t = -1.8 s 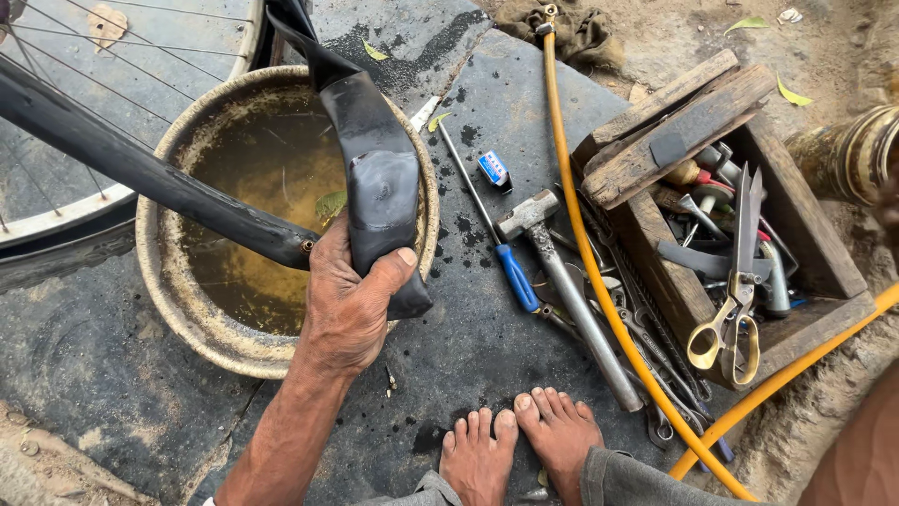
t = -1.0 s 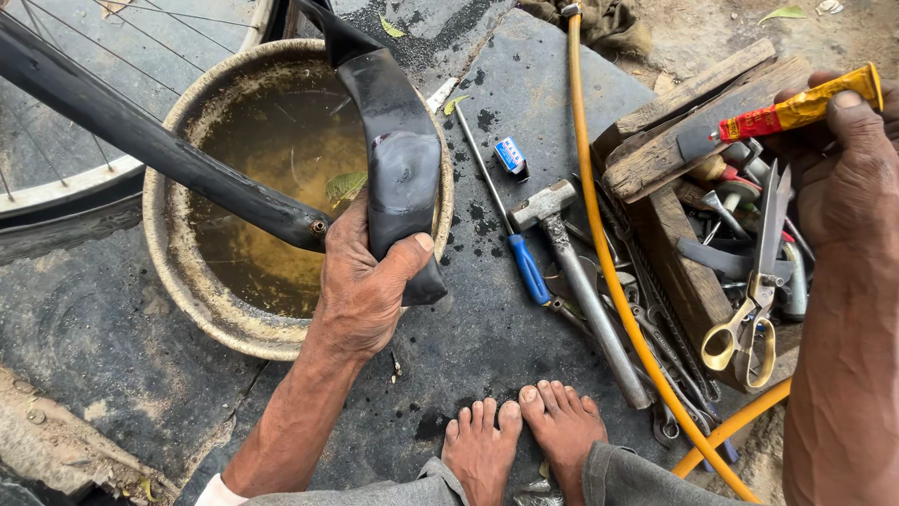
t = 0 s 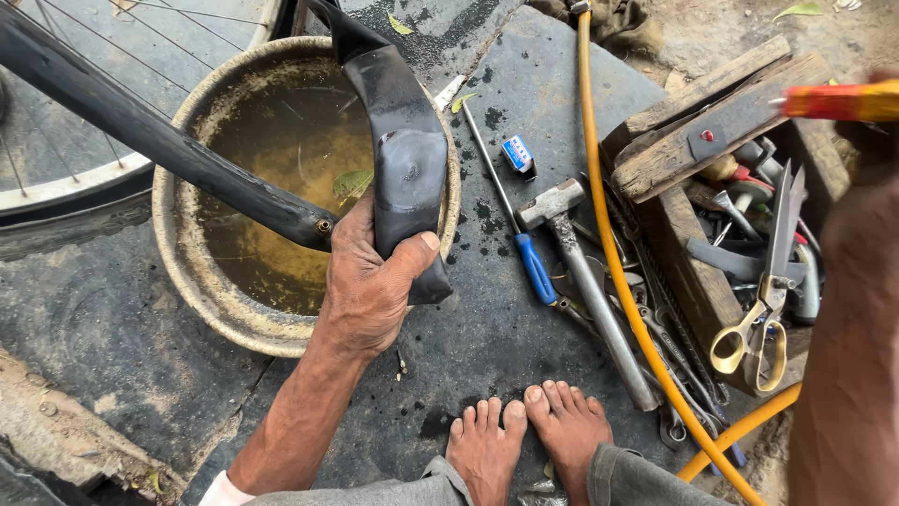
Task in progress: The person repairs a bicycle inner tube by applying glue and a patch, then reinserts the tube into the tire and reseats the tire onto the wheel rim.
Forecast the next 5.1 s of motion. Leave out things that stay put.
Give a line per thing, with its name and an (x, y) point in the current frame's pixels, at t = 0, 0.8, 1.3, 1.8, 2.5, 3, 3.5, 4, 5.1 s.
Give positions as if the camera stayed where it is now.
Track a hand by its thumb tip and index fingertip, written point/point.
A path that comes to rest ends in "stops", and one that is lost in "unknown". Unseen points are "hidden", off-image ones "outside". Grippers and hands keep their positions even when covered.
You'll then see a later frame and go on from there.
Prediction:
yellow and red glue tube: (846, 101) (770, 248) stops

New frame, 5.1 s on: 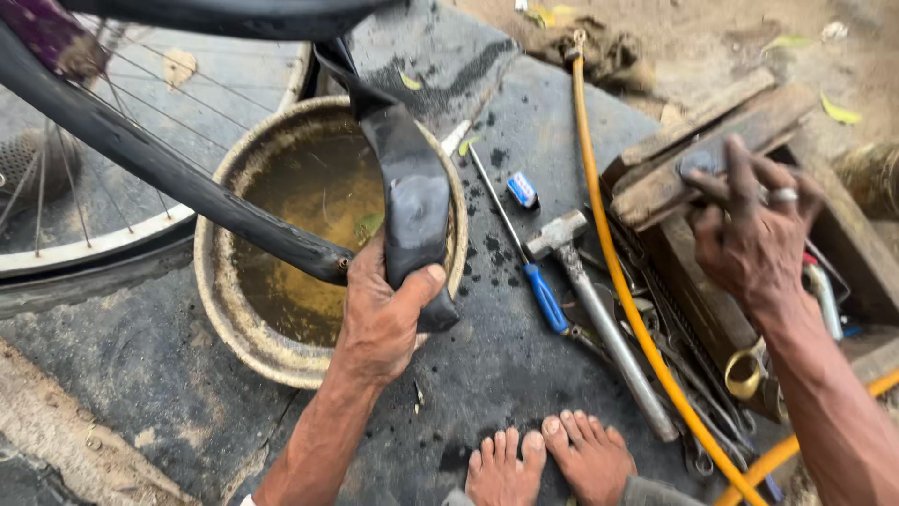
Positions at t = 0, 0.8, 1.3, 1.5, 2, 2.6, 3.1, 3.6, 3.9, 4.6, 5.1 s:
left hand: (438, 273)/(439, 228) (435, 276)/(434, 225) (435, 277)/(436, 235) (437, 275)/(435, 228) (435, 277)/(433, 230) (434, 280)/(432, 236) stops
right hand: (560, 457)/(551, 416) (560, 455)/(549, 419) (559, 457)/(547, 417) (560, 458)/(549, 419) (559, 459)/(548, 420) (562, 465)/(551, 421) (563, 472)/(549, 422) (562, 462)/(548, 421) (563, 467)/(549, 424) (564, 490)/(549, 423) (564, 474)/(550, 424)

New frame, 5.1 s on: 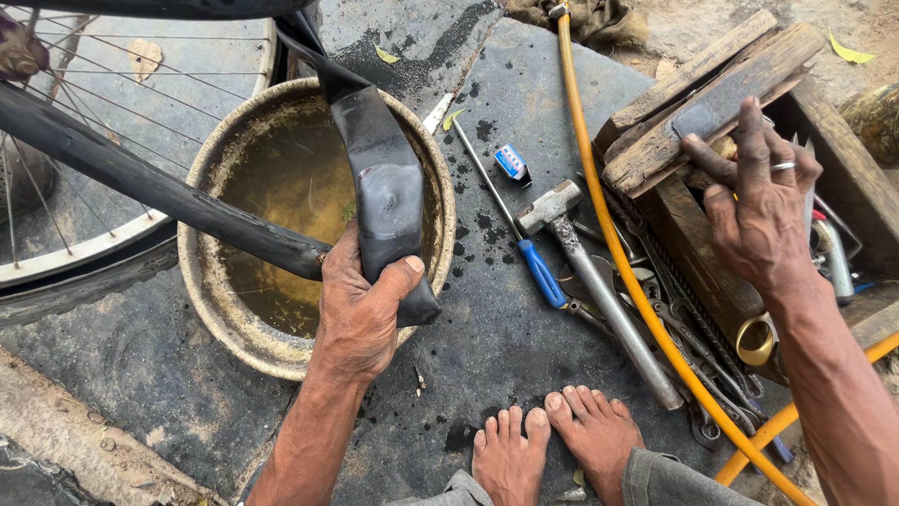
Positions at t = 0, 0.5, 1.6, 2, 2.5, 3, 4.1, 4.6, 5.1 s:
black rubber inner tube: (385, 169) (384, 170) (375, 167) (372, 168) (372, 171) (369, 173) (352, 177) stops
yellow and red glue tube: (757, 211) (757, 211) (757, 211) (757, 211) (757, 211) (757, 211) (893, 277) outside outside
left hand: (414, 264)/(410, 219) (413, 266)/(408, 222) (408, 265)/(405, 231) (407, 265)/(402, 230) (404, 270)/(401, 232) (399, 272)/(389, 219) (385, 273)/(370, 228) (382, 276)/(366, 221) (387, 278)/(376, 241)
right hand: (572, 444)/(555, 395) (570, 442)/(553, 395) (571, 431)/(558, 393) (806, 158)/(848, 107) (734, 160)/(746, 128) (757, 236)/(784, 197) (895, 311)/(884, 280) (563, 439)/(548, 407) (701, 225)/(727, 173)

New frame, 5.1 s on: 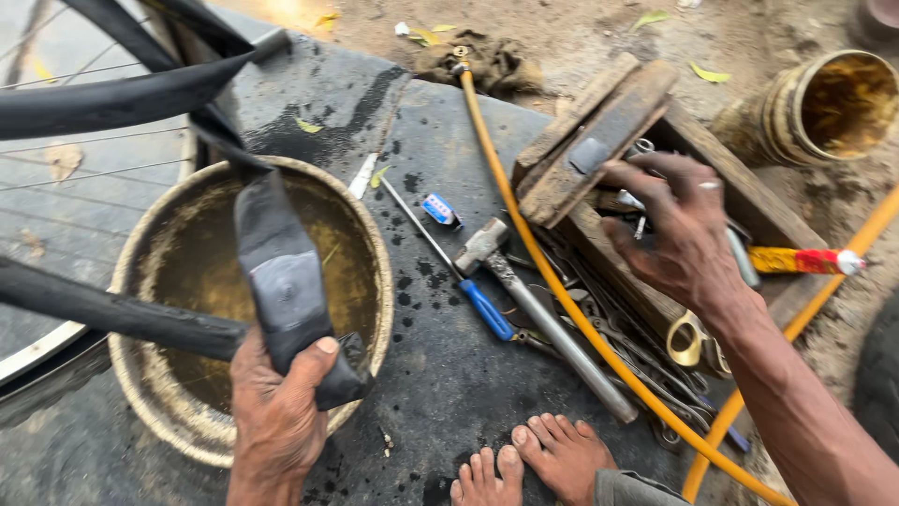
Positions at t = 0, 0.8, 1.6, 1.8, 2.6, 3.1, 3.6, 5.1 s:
black rubber inner tube: (278, 256) (299, 251) (304, 246) (302, 244) (299, 247) (302, 247) (300, 246) (294, 294)
small black rubber patch: (589, 155) (589, 155) (633, 211) (635, 214) (650, 193) (683, 203) (722, 308) (396, 293)
left hand: (328, 346)/(313, 310) (343, 335)/(331, 294) (346, 330)/(333, 289) (344, 330)/(327, 284) (342, 333)/(330, 293) (345, 334)/(333, 296) (342, 334)/(325, 290) (366, 363)/(356, 341)
right hand: (620, 241)/(628, 193) (595, 202)/(609, 169) (587, 291)/(620, 277) (586, 300)/(621, 289) (632, 248)/(703, 191) (699, 218)/(711, 205) (719, 366)/(745, 347) (420, 284)/(423, 260)

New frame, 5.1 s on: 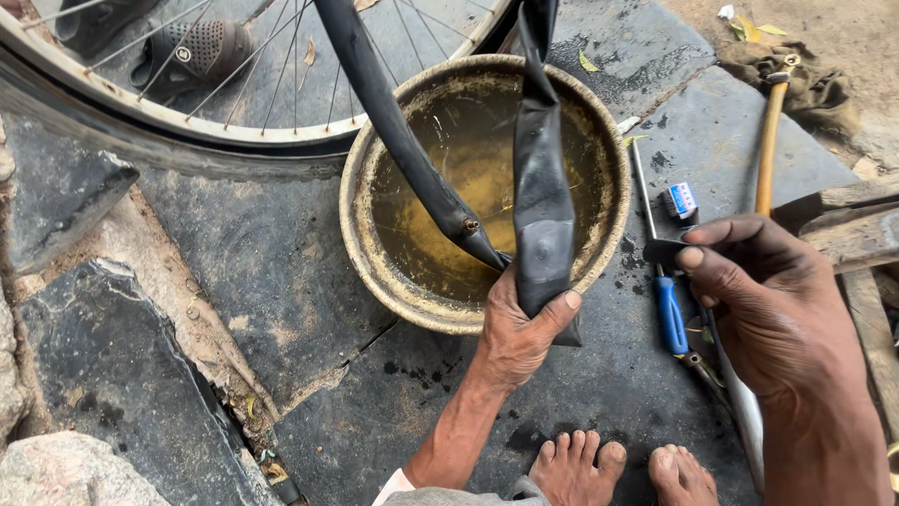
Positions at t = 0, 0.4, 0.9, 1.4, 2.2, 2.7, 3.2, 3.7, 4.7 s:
black rubber inner tube: (542, 204) (549, 207) (551, 205) (553, 206) (560, 204) (561, 204) (557, 204) (556, 205) (544, 203)
small black rubber patch: (664, 253) (621, 260) (627, 245) (603, 252) (566, 258) (567, 260) (565, 257) (558, 255) (544, 259)
left hand: (575, 298)/(566, 275) (580, 298)/(571, 273) (571, 297)/(571, 267) (572, 301)/(568, 257) (577, 301)/(575, 261) (579, 302)/(577, 264) (580, 301)/(576, 263) (576, 303)/(574, 269) (556, 298)/(562, 266)
right hand: (690, 257)/(699, 238) (644, 261)/(650, 243) (653, 245)/(658, 229) (620, 251)/(638, 199) (583, 257)/(618, 201) (580, 259)/(621, 203) (559, 272)/(611, 200) (553, 267)/(610, 186) (562, 271)/(610, 201)

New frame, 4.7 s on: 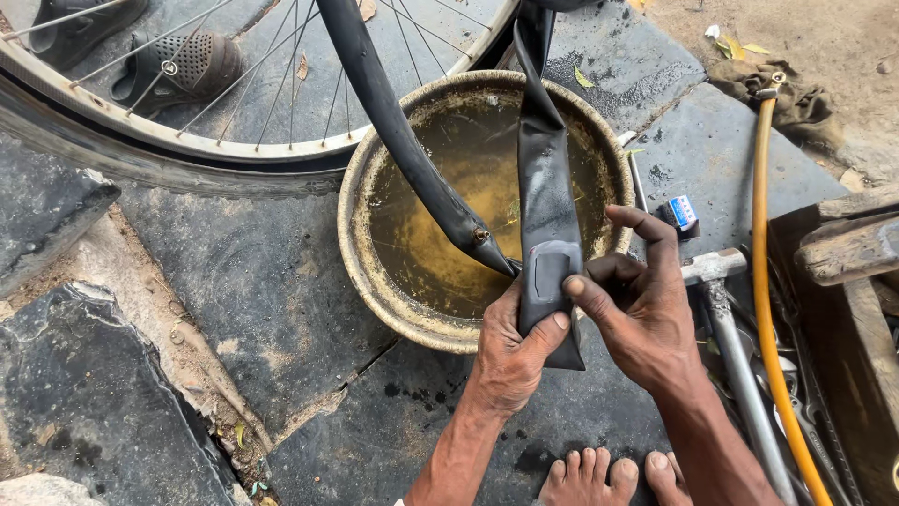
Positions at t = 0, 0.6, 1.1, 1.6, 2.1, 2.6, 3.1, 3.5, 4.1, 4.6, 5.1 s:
black rubber inner tube: (549, 218) (563, 228) (564, 230) (558, 229) (556, 233) (559, 229) (510, 228) (518, 233) (541, 234) (537, 230) (478, 219)
small black rubber patch: (551, 274) (566, 285) (563, 285) (557, 289) (555, 289) (558, 286) (502, 282) (512, 285) (538, 280) (535, 279) (480, 261)
flat wooden block: (853, 249) (853, 249) (853, 249) (853, 249) (853, 249) (853, 249) (853, 249) (867, 236) (662, 226) (568, 271) (496, 271)
left hand: (565, 314)/(568, 281) (574, 329)/(580, 290) (570, 335)/(580, 292) (561, 334)/(574, 302) (565, 327)/(573, 302) (563, 329)/(577, 302) (523, 328)/(510, 272) (507, 305)/(515, 268) (526, 294)/(552, 271) (526, 295)/(558, 312) (486, 287)/(500, 265)
right hand: (570, 286)/(614, 216) (581, 272)/(627, 211) (584, 266)/(639, 195) (563, 280)/(637, 196) (549, 292)/(627, 191) (548, 291)/(624, 196) (817, 229)/(886, 209) (895, 216)/outside (710, 276)/(723, 214) (601, 300)/(628, 191) (573, 324)/(565, 204)

